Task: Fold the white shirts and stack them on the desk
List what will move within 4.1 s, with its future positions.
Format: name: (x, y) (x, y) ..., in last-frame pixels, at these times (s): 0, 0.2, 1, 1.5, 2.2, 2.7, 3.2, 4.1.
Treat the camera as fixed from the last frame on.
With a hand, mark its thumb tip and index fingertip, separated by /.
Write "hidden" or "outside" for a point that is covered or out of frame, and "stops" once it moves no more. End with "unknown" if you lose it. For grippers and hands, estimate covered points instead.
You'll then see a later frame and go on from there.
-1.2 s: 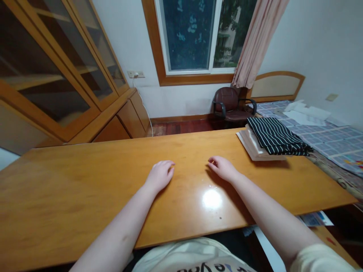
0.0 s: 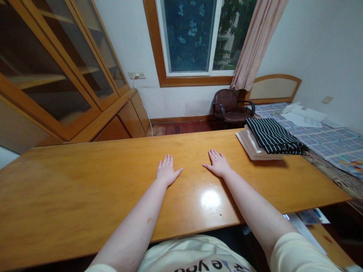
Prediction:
black and white striped shirt: (274, 137) (274, 137) (272, 133) (197, 182) (200, 185) (144, 179) (79, 172) (78, 187)
white shirt: hidden hidden hidden (268, 138) (268, 138) (268, 138) (267, 138) (187, 177)
left hand: (182, 168)/(172, 156) (182, 168)/(171, 156) (177, 174)/(178, 168) (185, 189)/(189, 183) (175, 180)/(177, 185) unknown
right hand: (203, 164)/(209, 151) (203, 164)/(209, 151) (265, 143)/(265, 141) (215, 160)/(213, 160) (230, 154)/(229, 159) (234, 164)/(233, 167) (268, 155)/(266, 148) (200, 167)/(198, 176)

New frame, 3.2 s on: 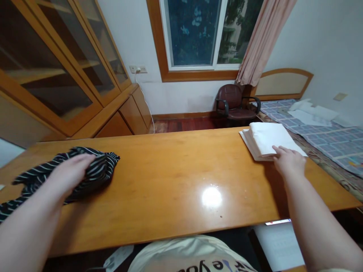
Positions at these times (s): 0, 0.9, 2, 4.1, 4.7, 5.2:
black and white striped shirt: (77, 172) (88, 200) stops
white shirt: (273, 139) (188, 181) (194, 188) (75, 173) (66, 178) (66, 178)
white shirt: hidden (269, 145) (269, 145) hidden (188, 174) (199, 182)
left hand: (94, 153)/(95, 156) (192, 182)/(186, 166) (193, 198)/(195, 181) (108, 174)/(86, 159) (177, 178)/(174, 173) (204, 205)/(202, 181)
right hand: (273, 156)/(272, 149) (201, 170)/(199, 178) (219, 169)/(223, 172) unknown

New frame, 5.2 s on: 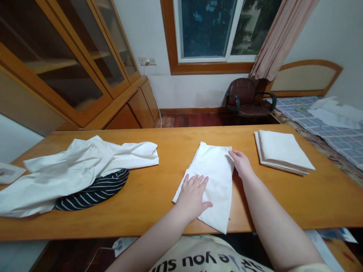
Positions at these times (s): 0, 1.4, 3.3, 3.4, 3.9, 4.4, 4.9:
white shirt: (209, 181) (206, 175) (114, 171) (108, 170) (88, 166) (87, 170) (87, 170)
white shirt: (284, 149) (284, 149) (284, 149) (284, 148) (281, 139) (204, 165) (200, 164)
left hand: (212, 204)/(210, 180) (180, 168)/(182, 160) (138, 162)/(126, 150) (135, 166)/(125, 157) (114, 161)/(102, 155) (201, 181)/(195, 166) (189, 171)/(183, 161)
right hand: (228, 150)/(228, 152) (214, 164)/(217, 147) (237, 153)/(248, 145) (255, 154)/(271, 146) (282, 146)/(282, 148) unknown

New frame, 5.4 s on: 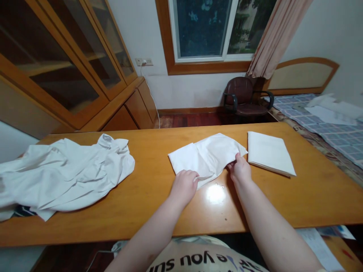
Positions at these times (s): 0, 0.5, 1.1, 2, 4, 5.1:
white shirt: (207, 157) (194, 156) (192, 159) (192, 186) (174, 164) (202, 180)
left hand: (198, 180)/(199, 176) (182, 180)/(182, 167) (186, 179)/(185, 178) (156, 161)/(154, 153) unknown
right hand: (237, 153)/(234, 153) (226, 155)/(227, 154) (213, 164)/(214, 167) (229, 155)/(231, 152) (182, 173)/(176, 163) (196, 178)/(189, 169)

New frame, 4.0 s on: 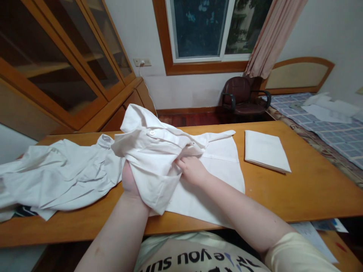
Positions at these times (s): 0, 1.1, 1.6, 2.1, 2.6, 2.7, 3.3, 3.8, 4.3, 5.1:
white shirt: (173, 162) (200, 177) (71, 148) (97, 164) (84, 169) stops
white shirt: (266, 150) (266, 150) (264, 149) (262, 151) (188, 174) (188, 174) (195, 164) (202, 159) (200, 168) (208, 168)
right hand: (180, 172)/(175, 162) (194, 176)/(188, 167) (244, 157)/(255, 147) (267, 147)/(263, 147) (210, 173)/(214, 155) (209, 174)/(209, 155) (236, 157)/(241, 168) (215, 177)/(214, 171) (229, 144)/(229, 141) (234, 139)/(235, 142)

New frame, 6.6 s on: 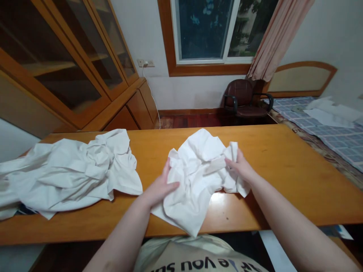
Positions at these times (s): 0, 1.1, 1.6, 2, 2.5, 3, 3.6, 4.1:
white shirt: (199, 175) hidden hidden (87, 166) (86, 170) stops
right hand: (225, 158)/(230, 148) (213, 160)/(209, 161) (211, 161)/(208, 162) (211, 162)/(208, 162) (212, 160)/(219, 168) (209, 162)/(216, 169) (214, 146)/(215, 149) (206, 155)/(214, 141)

